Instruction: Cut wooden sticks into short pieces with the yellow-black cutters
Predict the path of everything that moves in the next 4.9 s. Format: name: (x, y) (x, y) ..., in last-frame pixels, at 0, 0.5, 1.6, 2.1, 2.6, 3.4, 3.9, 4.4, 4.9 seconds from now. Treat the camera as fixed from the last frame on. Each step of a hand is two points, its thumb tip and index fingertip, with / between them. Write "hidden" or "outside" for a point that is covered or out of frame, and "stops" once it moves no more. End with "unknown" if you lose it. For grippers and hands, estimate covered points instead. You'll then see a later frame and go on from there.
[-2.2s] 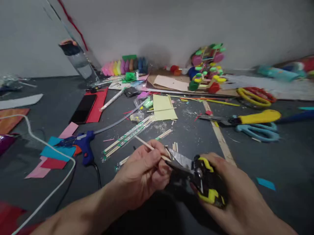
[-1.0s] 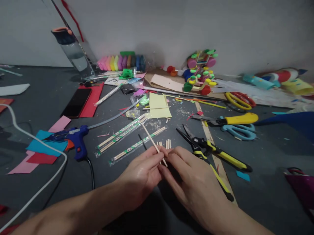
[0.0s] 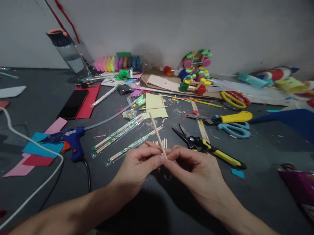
yellow-black cutters: (201, 146) (201, 146) (201, 146) (201, 146) (201, 146) (201, 146) (201, 146) (201, 146) (207, 157)
long wooden stick: (158, 137) (160, 138) (190, 151) (186, 147) (187, 149) (186, 152) (187, 150) (180, 144) (176, 136)
short wooden stick piece: hidden (160, 165) hidden (173, 171) (174, 174) (174, 176) (174, 174) (170, 164) (167, 160)
left hand: (168, 156)/(172, 158) (170, 153)/(167, 159) (179, 171)/(184, 188) (179, 174)/(169, 177) (177, 178)/(173, 187) (178, 181)/(175, 183) (180, 185)/(177, 184) (181, 170)/(172, 177) (174, 166)/(170, 173)
right hand: (162, 157)/(162, 165) (161, 166)/(161, 176) (180, 163)/(181, 168) (171, 162)/(173, 165) (175, 162)/(177, 166) (174, 164)/(177, 169) (173, 166)/(177, 171) (180, 155)/(178, 149) (217, 168)/(212, 148)

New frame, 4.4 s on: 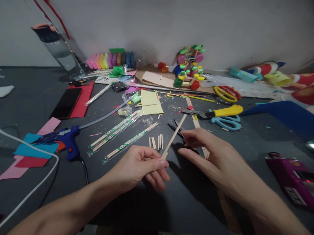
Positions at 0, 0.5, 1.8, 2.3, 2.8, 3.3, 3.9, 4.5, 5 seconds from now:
yellow-black cutters: (191, 140) (200, 149) (199, 171) (204, 172) (201, 173) (199, 175) (196, 175) (197, 176) (198, 178)
long wooden stick: (174, 137) (171, 130) (172, 134) (178, 136) (177, 133) (176, 130) (177, 133) stops
short wooden stick piece: (164, 157) (161, 153) (161, 157) (166, 162) (153, 162) (142, 163) (141, 160) (140, 163) (140, 163)
left hand: (175, 161)/(167, 169) (168, 158)/(165, 166) (166, 161)/(164, 174) (171, 169)/(166, 176) (169, 160)/(159, 159) (159, 154)/(155, 173) (160, 153)/(153, 169) (160, 155)/(160, 170) (164, 153)/(164, 171)
right hand: (174, 148)/(173, 143) (210, 159)/(205, 141) (211, 182)/(188, 160) (214, 182)/(193, 162) (210, 186)/(192, 162) (203, 189)/(188, 163) (202, 185)/(188, 164) (202, 186)/(187, 164) (203, 188)/(187, 165)

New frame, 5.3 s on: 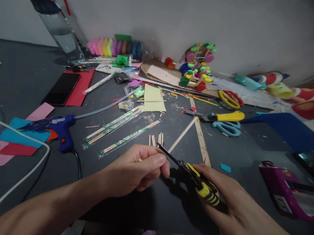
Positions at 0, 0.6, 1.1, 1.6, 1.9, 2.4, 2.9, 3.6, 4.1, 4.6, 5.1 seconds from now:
yellow-black cutters: (199, 183) (207, 175) (207, 181) (208, 181) (206, 180) (210, 183) (210, 183) (212, 150) stops
long wooden stick: (182, 136) (145, 101) (145, 101) (145, 101) (145, 101) (145, 101) (145, 101) (145, 101) (145, 101) (143, 101) (152, 124)
short wooden stick piece: (141, 163) (141, 164) (140, 166) (140, 167) (140, 165) (140, 166) (139, 165) (139, 162) (136, 156) (133, 150) (130, 143)
short wooden stick piece: hidden (170, 161) (170, 163) (170, 164) (170, 164) (169, 164) (166, 157) (161, 148) (153, 146) (145, 143) (135, 140)
left hand: (169, 154)/(163, 174) (172, 163)/(178, 173) (169, 161)/(169, 182) (170, 162)/(173, 179) (170, 162)/(169, 184) (169, 162)/(172, 181) (169, 161)/(161, 185) (168, 149)/(168, 158) (160, 136)/(161, 143) (158, 135)/(157, 142) (143, 116)/(149, 137)
right hand: (203, 192)/(188, 170) (206, 185)/(200, 161) (209, 191)/(200, 167) (211, 190)/(201, 174) (208, 190)/(196, 166) (211, 193)/(200, 174) (210, 194)/(198, 170) (209, 158)/(215, 154) (163, 107)/(164, 106) (152, 105)/(153, 100) (168, 120)/(167, 125)

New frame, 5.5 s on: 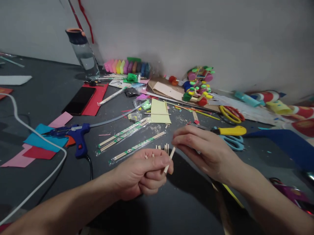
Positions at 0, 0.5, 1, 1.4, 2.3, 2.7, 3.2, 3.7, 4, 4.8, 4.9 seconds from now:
yellow-black cutters: (222, 184) (212, 165) (213, 168) (215, 174) (186, 170) (183, 168) (185, 172) stops
long wooden stick: (169, 160) (157, 144) (158, 147) (156, 144) (153, 139) (154, 140) (154, 140) (156, 141) stops
short wooden stick piece: (146, 157) (143, 151) (143, 151) (143, 150) hidden hidden hidden (147, 161) stops
short wooden stick piece: (153, 156) (148, 149) (149, 148) (147, 146) stops
left hand: (174, 157)/(167, 172) (167, 147)/(158, 159) (168, 147)/(161, 156) (166, 149)/(161, 150) (166, 149)/(155, 153) (165, 145)/(157, 153) (161, 143)/(157, 150) (165, 147)/(157, 151) (166, 147)/(156, 155) (164, 142)/(156, 152) (164, 144)/(155, 154)
right hand: (179, 144)/(170, 143) (218, 179)/(221, 164) (217, 181)/(217, 164) (212, 181)/(207, 158) (183, 178)/(179, 158) (185, 174)/(182, 160) (181, 177)/(179, 159) (181, 179)/(177, 163) (183, 176)/(179, 165) stops

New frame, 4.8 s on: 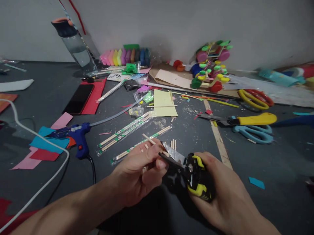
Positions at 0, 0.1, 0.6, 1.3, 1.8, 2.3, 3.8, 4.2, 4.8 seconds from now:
yellow-black cutters: (197, 175) (197, 175) (202, 175) (198, 174) (198, 174) (199, 175) (200, 175) (198, 177) (206, 174)
right hand: (191, 178)/(189, 164) (192, 179)/(190, 165) (194, 177)/(193, 164) (200, 178)/(196, 166) (193, 175)/(193, 166) (197, 177)/(194, 170) (198, 176)/(194, 166) (194, 180)/(191, 167) (200, 177)/(197, 165)

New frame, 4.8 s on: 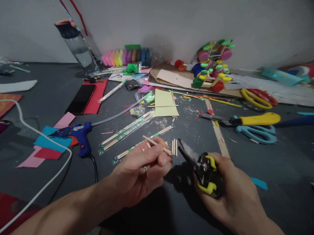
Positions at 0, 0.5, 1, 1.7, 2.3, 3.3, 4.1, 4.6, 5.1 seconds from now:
yellow-black cutters: (207, 174) (200, 176) (206, 177) (209, 176) (201, 178) hidden (224, 153) stops
long wooden stick: (157, 145) (157, 147) (157, 147) (155, 145) (154, 145) (162, 145) (154, 144) (174, 136) (169, 146)
short wooden stick piece: (149, 145) hidden hidden hidden hidden (160, 160) (169, 155) (175, 153) (172, 166)
left hand: (165, 143)/(158, 154) (162, 147)/(159, 150) (163, 149)/(161, 149) (161, 148)/(159, 149) (161, 148)/(159, 149) (164, 143)/(177, 151) (172, 149)/(173, 154) (171, 141)/(178, 147) (182, 151)/(170, 160)
right hand: (201, 176)/(199, 165) (195, 179)/(193, 167) (198, 180)/(195, 168) (200, 178)/(197, 167) (197, 181)/(194, 171) unknown

